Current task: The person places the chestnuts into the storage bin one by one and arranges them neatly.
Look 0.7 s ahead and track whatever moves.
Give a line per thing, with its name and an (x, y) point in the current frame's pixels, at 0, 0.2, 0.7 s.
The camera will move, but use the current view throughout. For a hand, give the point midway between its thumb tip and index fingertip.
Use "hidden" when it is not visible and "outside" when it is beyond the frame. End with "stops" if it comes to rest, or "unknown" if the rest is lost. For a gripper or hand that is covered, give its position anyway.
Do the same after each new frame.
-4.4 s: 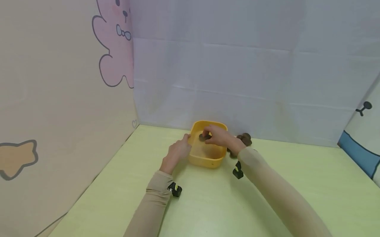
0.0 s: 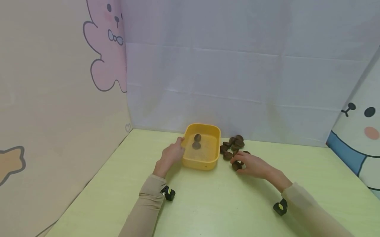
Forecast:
brown chestnut: (236, 166) (236, 166) (233, 154)
right hand: (233, 168) (233, 168) (228, 159)

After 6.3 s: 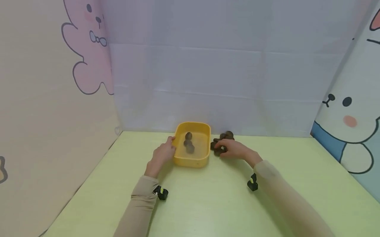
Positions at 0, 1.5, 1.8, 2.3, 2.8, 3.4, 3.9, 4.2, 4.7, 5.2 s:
brown chestnut: (218, 151) (217, 142) (211, 141) (194, 143) (190, 146) (185, 148) (186, 154) stops
right hand: (217, 152) (213, 143) (208, 142) (192, 145) (188, 151) (182, 151) (188, 147) (200, 144) (217, 146) (224, 150)

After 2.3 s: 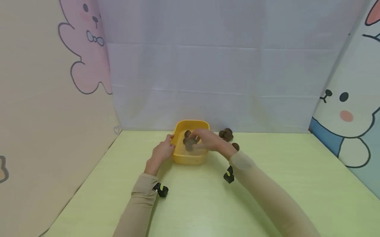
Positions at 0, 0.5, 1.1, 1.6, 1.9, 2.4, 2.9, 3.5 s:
brown chestnut: (192, 141) (189, 143) (184, 146) (185, 152) stops
right hand: (190, 143) (187, 149) (181, 149) (187, 145) (199, 142) (216, 143) (222, 147) (226, 149)

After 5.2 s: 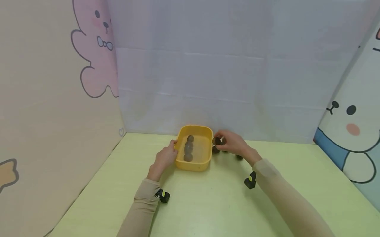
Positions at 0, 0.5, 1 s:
brown chestnut: (217, 141) (209, 137) (203, 132)
right hand: (215, 142) (208, 138) (201, 133)

